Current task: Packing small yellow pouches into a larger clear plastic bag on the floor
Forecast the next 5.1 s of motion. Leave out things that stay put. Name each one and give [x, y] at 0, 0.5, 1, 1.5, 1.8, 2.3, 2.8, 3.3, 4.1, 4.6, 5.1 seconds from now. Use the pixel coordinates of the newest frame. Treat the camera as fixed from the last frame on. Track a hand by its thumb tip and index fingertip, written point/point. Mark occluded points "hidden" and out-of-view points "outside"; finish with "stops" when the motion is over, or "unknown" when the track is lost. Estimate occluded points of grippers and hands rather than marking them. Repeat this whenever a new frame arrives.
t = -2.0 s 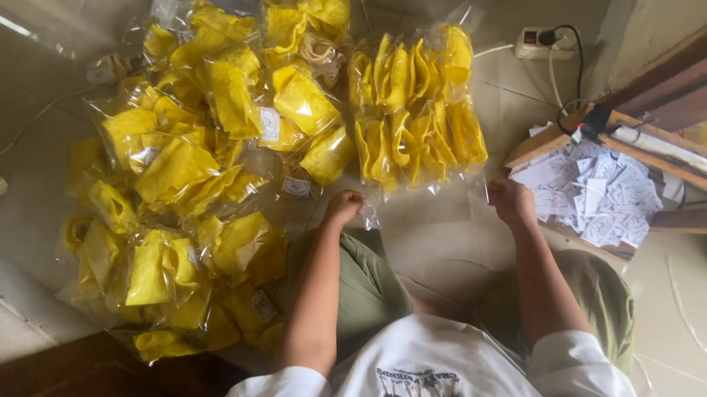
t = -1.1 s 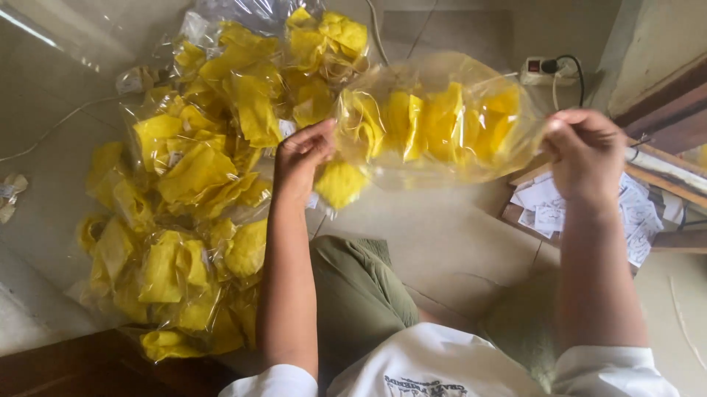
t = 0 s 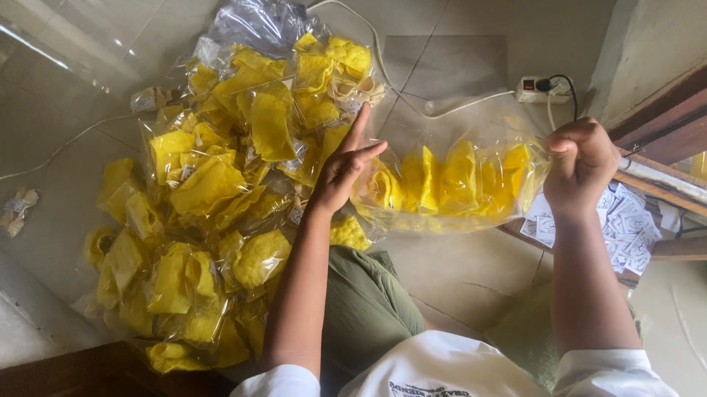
large clear bag packed with two rows of yellow pouches: [453, 179] [450, 191] [445, 212] [445, 232] [444, 234] [443, 223] [440, 216] [439, 207] [436, 204] [425, 192] [432, 194]
left hand: [362, 162]/[386, 150] [325, 188]/[350, 161] [308, 203]/[336, 199] [324, 212]/[333, 216] [328, 212]/[334, 214] [331, 196]/[336, 202] [476, 240]/[452, 190] [430, 255]/[432, 174] [411, 245]/[357, 181] [383, 245]/[335, 190] [332, 227]/[342, 202]
right hand: [556, 133]/[554, 146] [600, 158]/[587, 152] [584, 165]/[584, 179] [579, 201]/[566, 212] [575, 214]/[567, 219] [557, 201]/[551, 212] [557, 193]/[549, 203] [434, 275]/[445, 184] [458, 242]/[513, 173] [489, 248]/[546, 178] [540, 197]/[540, 156]

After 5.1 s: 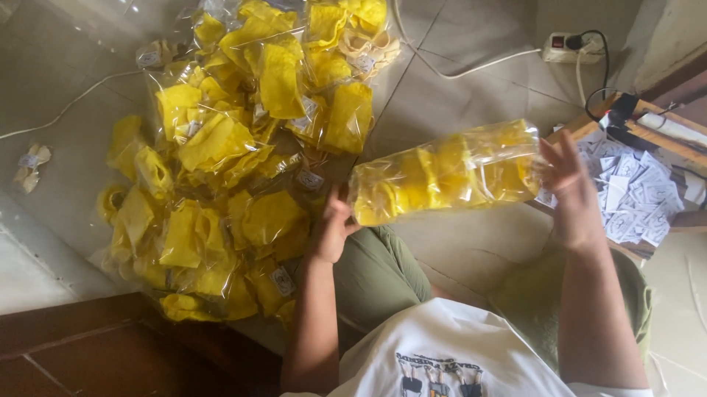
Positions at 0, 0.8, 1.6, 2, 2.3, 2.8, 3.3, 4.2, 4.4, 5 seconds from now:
large clear bag packed with two rows of yellow pouches: [444, 173] [450, 168] [454, 151] [435, 133] [426, 147] [417, 138] [438, 120] [423, 87] [385, 116] [437, 155]
left hand: [338, 204]/[349, 179] [362, 227]/[344, 154] [370, 217]/[345, 147] [453, 208]/[406, 147] [420, 199]/[376, 156] [359, 194]/[338, 153] [346, 165]/[342, 143] [477, 236]/[397, 146] [411, 211]/[367, 143] [340, 192]/[341, 170]
right hand: [560, 181]/[562, 137] [532, 216]/[537, 165] [523, 211]/[539, 152] [453, 200]/[467, 155] [458, 225]/[448, 179] [505, 213]/[513, 168] [498, 198]/[514, 157] [475, 209]/[518, 166] [425, 265]/[420, 231] [595, 186]/[551, 149]

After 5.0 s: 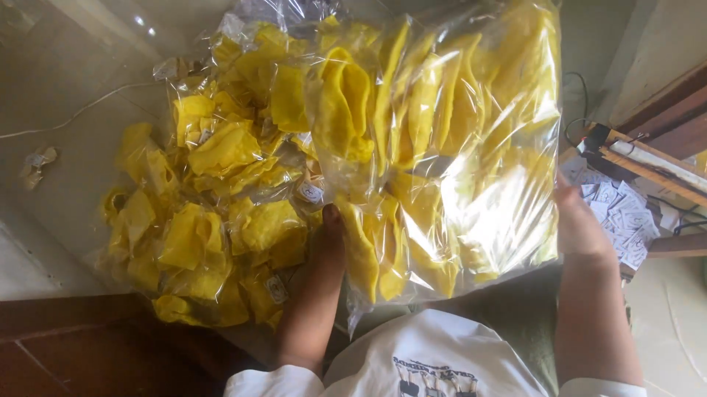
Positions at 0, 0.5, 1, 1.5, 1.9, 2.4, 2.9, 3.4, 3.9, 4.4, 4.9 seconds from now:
large clear bag packed with two rows of yellow pouches: [436, 160] [436, 143] [471, 125] [473, 171] [466, 125] [448, 142] [456, 135] [449, 128] [468, 169] [408, 178] [481, 54]
left hand: [345, 193]/[347, 173] [348, 169]/[348, 148] [373, 182]/[361, 139] [376, 177]/[348, 132] [362, 164]/[328, 118] [353, 164]/[349, 137] [354, 173]/[349, 129] [355, 170]/[329, 122] [365, 180]/[361, 149] [349, 204]/[362, 209] [403, 234]/[393, 211]
right hand: [576, 186]/[540, 158] [530, 185]/[511, 167] [517, 195]/[527, 158] [516, 187]/[536, 152] [557, 177]/[539, 141] [548, 185]/[541, 144] [539, 194]/[548, 132] [554, 170]/[565, 117] [588, 192]/[549, 205] [492, 235]/[488, 211] [503, 100]/[505, 115]

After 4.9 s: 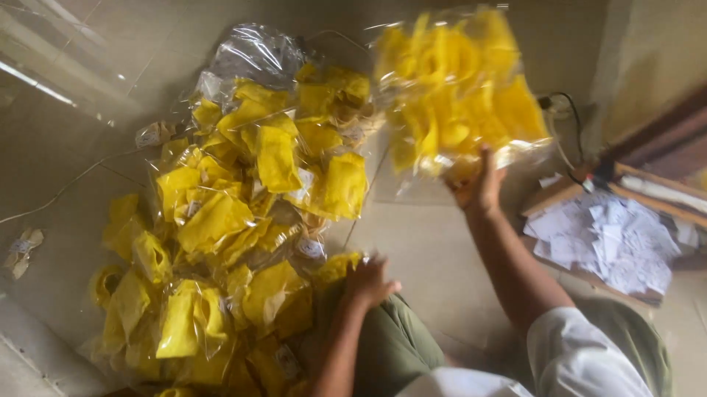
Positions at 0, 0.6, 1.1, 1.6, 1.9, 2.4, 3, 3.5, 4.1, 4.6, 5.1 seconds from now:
large clear bag packed with two rows of yellow pouches: [458, 94] [508, 34] [526, 53] stops
small yellow pouch: [340, 266] [340, 266] [310, 251] [306, 235] [331, 246] [401, 258] [384, 243] [384, 257] [403, 274] [436, 261] [412, 255]
small yellow pouch: [215, 224] [215, 224] [215, 224] [215, 224] [215, 224] [226, 210] [240, 208] [358, 212] [403, 260] [436, 253] [395, 255]
small yellow pouch with white label: hidden hidden hidden hidden [297, 211] [297, 211] [297, 211] [297, 211] [297, 211] [311, 198] [364, 261]
left hand: [398, 284]/[385, 258] [336, 306]/[319, 257] [328, 272]/[315, 248] [307, 258]/[302, 223] [316, 258]/[311, 234] [227, 227]/[199, 209] [270, 225]/[235, 215] [371, 242]/[344, 209] [393, 251]/[391, 234] [323, 204]/[286, 215] [369, 244]/[366, 231]
right hand: [488, 143]/[489, 153] [520, 67]/[546, 82] [385, 238]/[386, 208] [393, 248]/[396, 227] [356, 248]/[349, 227] [411, 260]/[415, 252] [376, 249]/[397, 225] [381, 258]/[402, 213] [418, 269]/[418, 229] [452, 264]/[451, 247] [437, 241]/[416, 234]

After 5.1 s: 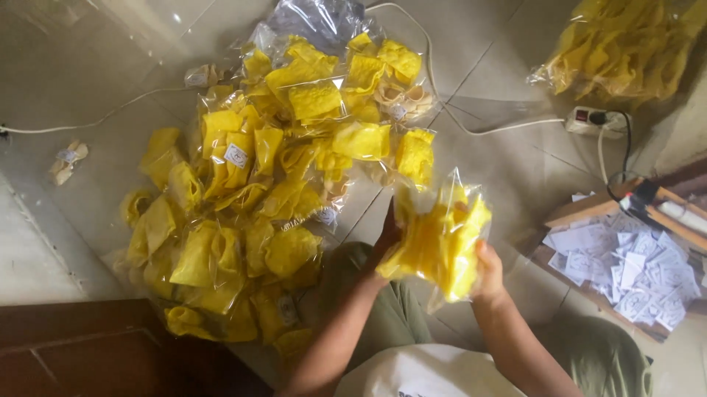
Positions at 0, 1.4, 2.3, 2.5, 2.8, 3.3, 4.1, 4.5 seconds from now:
large clear plastic bag: [486, 165] [486, 165] [450, 200] [446, 203] [449, 210] [446, 217] [462, 211] [500, 216]
small yellow pouch: [458, 248] [492, 218] [500, 239] [503, 237] [506, 235] [503, 236] [472, 267] [531, 199]
small yellow pouch: [440, 245] [478, 222] [485, 245] [486, 243] [488, 241] [485, 244] [466, 249] [502, 202]
small yellow pouch with white label: [411, 245] [463, 218] [467, 240] [471, 238] [473, 239] [469, 242] [459, 239] [473, 208]
left hand: [411, 231]/[408, 217] [385, 183]/[392, 169] [405, 235]/[401, 234] [412, 231]/[384, 224] [409, 227]/[388, 226] [412, 223]/[417, 223] [408, 235]/[445, 211] [453, 270]/[493, 250]
right hand: [481, 240]/[458, 229] [458, 249]/[466, 227] [462, 258]/[472, 235] [464, 256]/[476, 232] [466, 255]/[480, 229] [465, 255]/[480, 230] [464, 271]/[470, 238] [488, 221]/[497, 219]

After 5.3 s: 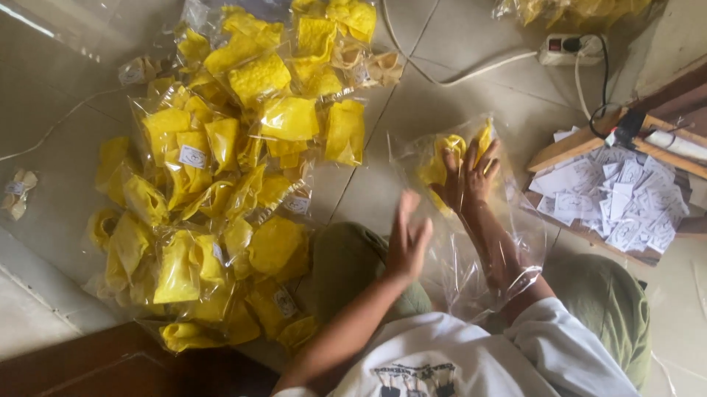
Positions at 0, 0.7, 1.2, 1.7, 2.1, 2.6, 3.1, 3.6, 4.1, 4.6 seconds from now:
large clear plastic bag: [470, 210] [474, 204] [465, 198] [465, 206] [444, 213] [444, 213] [444, 213] [444, 213] [444, 213] hidden
small yellow pouch: [481, 154] [486, 153] [500, 147] [492, 147] [483, 152] [483, 152] [483, 152] [483, 152] [483, 152] hidden
small yellow pouch: [458, 160] [463, 152] [479, 148] [467, 150] [457, 159] [457, 159] [457, 159] [457, 159] [457, 159] hidden
small yellow pouch with white label: [440, 165] [439, 153] [455, 146] [439, 152] [427, 166] [427, 166] [427, 166] [427, 166] [427, 166] hidden
small yellow pouch: [288, 118] [288, 118] [288, 118] [288, 118] [288, 118] [279, 108] [456, 249] [488, 272] [399, 263] [462, 227]
small yellow pouch: [286, 150] [286, 150] [286, 150] [286, 150] [286, 150] [286, 150] [286, 150] [261, 169] [389, 199] [423, 205]
left hand: [432, 227]/[405, 199] [411, 196]/[418, 203] [398, 192]/[406, 204] [399, 191]/[398, 194] [318, 156]/[290, 155] [277, 127]/[267, 123] [315, 208]/[276, 167] [246, 191]/[232, 176] [366, 253]/[367, 191] [413, 287]/[389, 197]
right hand: [431, 188]/[444, 151] [430, 172]/[454, 141] [451, 166]/[447, 157] [445, 193]/[431, 174] [510, 308]/[503, 283] [612, 340]/[609, 317] [436, 274]/[473, 219] [475, 312]/[486, 269] [427, 296]/[407, 244] [462, 272]/[468, 227]

